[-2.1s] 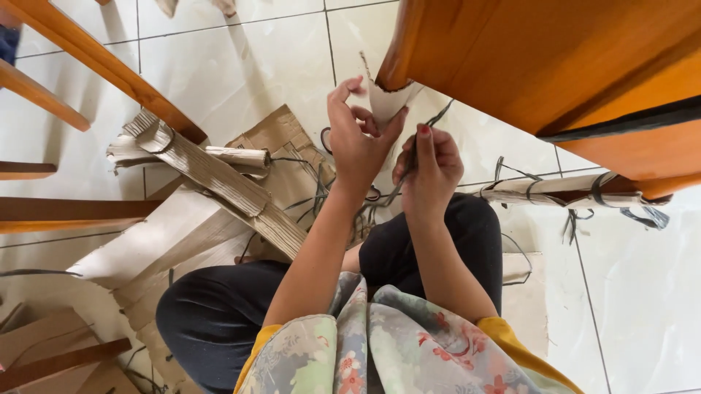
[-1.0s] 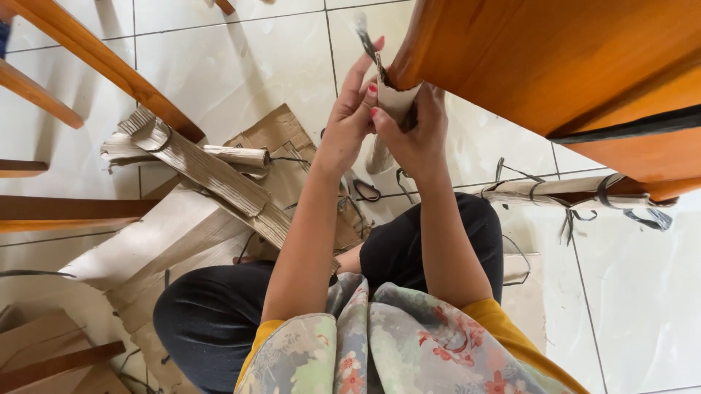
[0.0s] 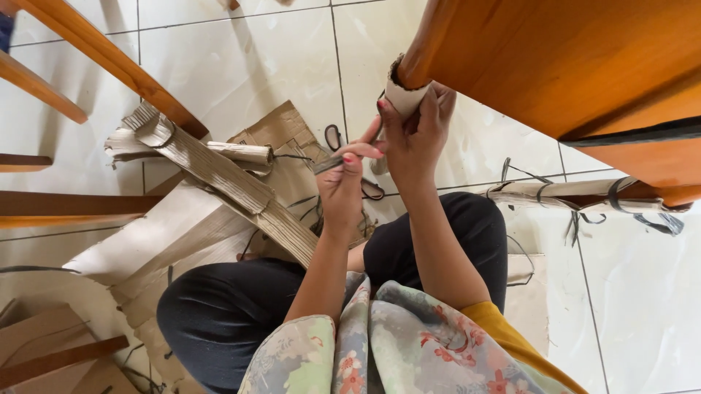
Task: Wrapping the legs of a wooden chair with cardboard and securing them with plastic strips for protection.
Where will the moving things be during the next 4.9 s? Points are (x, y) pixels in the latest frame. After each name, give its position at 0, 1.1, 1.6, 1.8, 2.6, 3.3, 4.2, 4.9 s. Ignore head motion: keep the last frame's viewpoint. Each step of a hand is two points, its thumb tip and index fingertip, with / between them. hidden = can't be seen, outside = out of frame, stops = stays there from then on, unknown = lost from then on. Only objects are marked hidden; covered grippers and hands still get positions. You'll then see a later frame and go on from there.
dark plastic strip: (342, 160) (407, 128) (427, 124) (431, 119) (414, 129) (429, 99) (405, 117) (398, 119)
left hand: (348, 157)/(384, 156) (416, 166)/(441, 155) (407, 118)/(422, 122) (413, 115)/(417, 112) (412, 126)/(414, 128) (418, 104)/(418, 80) (397, 130)/(401, 125) (350, 136)/(348, 131)
right hand: (380, 99)/(410, 78) (410, 137)/(408, 130) (420, 134)/(428, 134) (436, 140)/(447, 134) (430, 131)/(419, 120) (424, 123)/(418, 124) (425, 122)/(412, 131) (431, 101)/(431, 115)

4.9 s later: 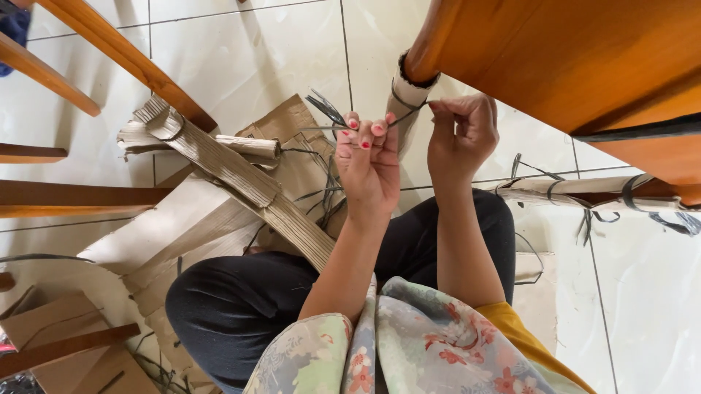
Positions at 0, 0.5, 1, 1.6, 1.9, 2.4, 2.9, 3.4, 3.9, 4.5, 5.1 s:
dark plastic strip: (405, 113) (407, 109) (413, 108) (428, 109) (430, 109) (419, 108) (412, 109) (412, 111) (413, 109) (398, 110) (413, 108)
left hand: (355, 129)/(354, 125) (352, 128)/(355, 119) (417, 112)/(412, 102) (422, 108)/(420, 108) (414, 115)/(422, 113) (410, 110)/(418, 108) (410, 116)/(416, 108) (404, 112)/(416, 108) (406, 115)/(417, 110) (407, 147)/(418, 104) (410, 118)/(392, 89)
right hand: (440, 95)/(439, 108) (440, 81)/(441, 92) (450, 84)/(456, 98) (429, 124)/(439, 131) (414, 124)/(423, 124) (431, 113)/(428, 112) (425, 107)/(425, 104) (416, 119)/(421, 111) (427, 113)/(422, 109) (424, 111)/(418, 113) (429, 108)/(417, 116)

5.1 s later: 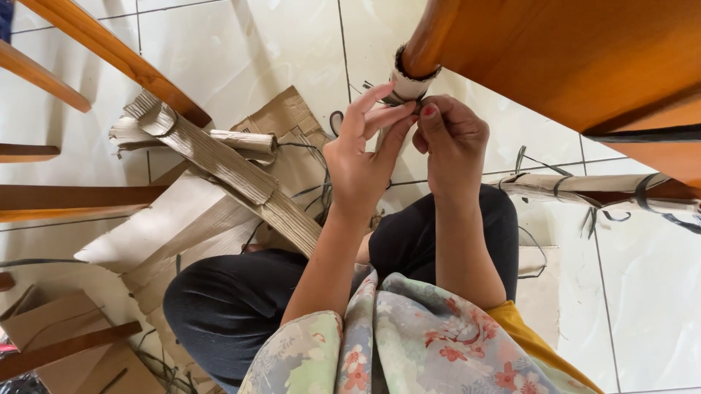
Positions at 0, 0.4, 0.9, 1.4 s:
dark plastic strip: (414, 105) (417, 107) (404, 115) (412, 105)
left hand: (411, 116)/(392, 87) (413, 117)/(405, 98) (393, 122)/(378, 139) (387, 135)/(364, 143)
right hand: (430, 105)/(418, 113) (421, 111)/(417, 116) (413, 116)/(411, 116) (435, 101)/(434, 103)

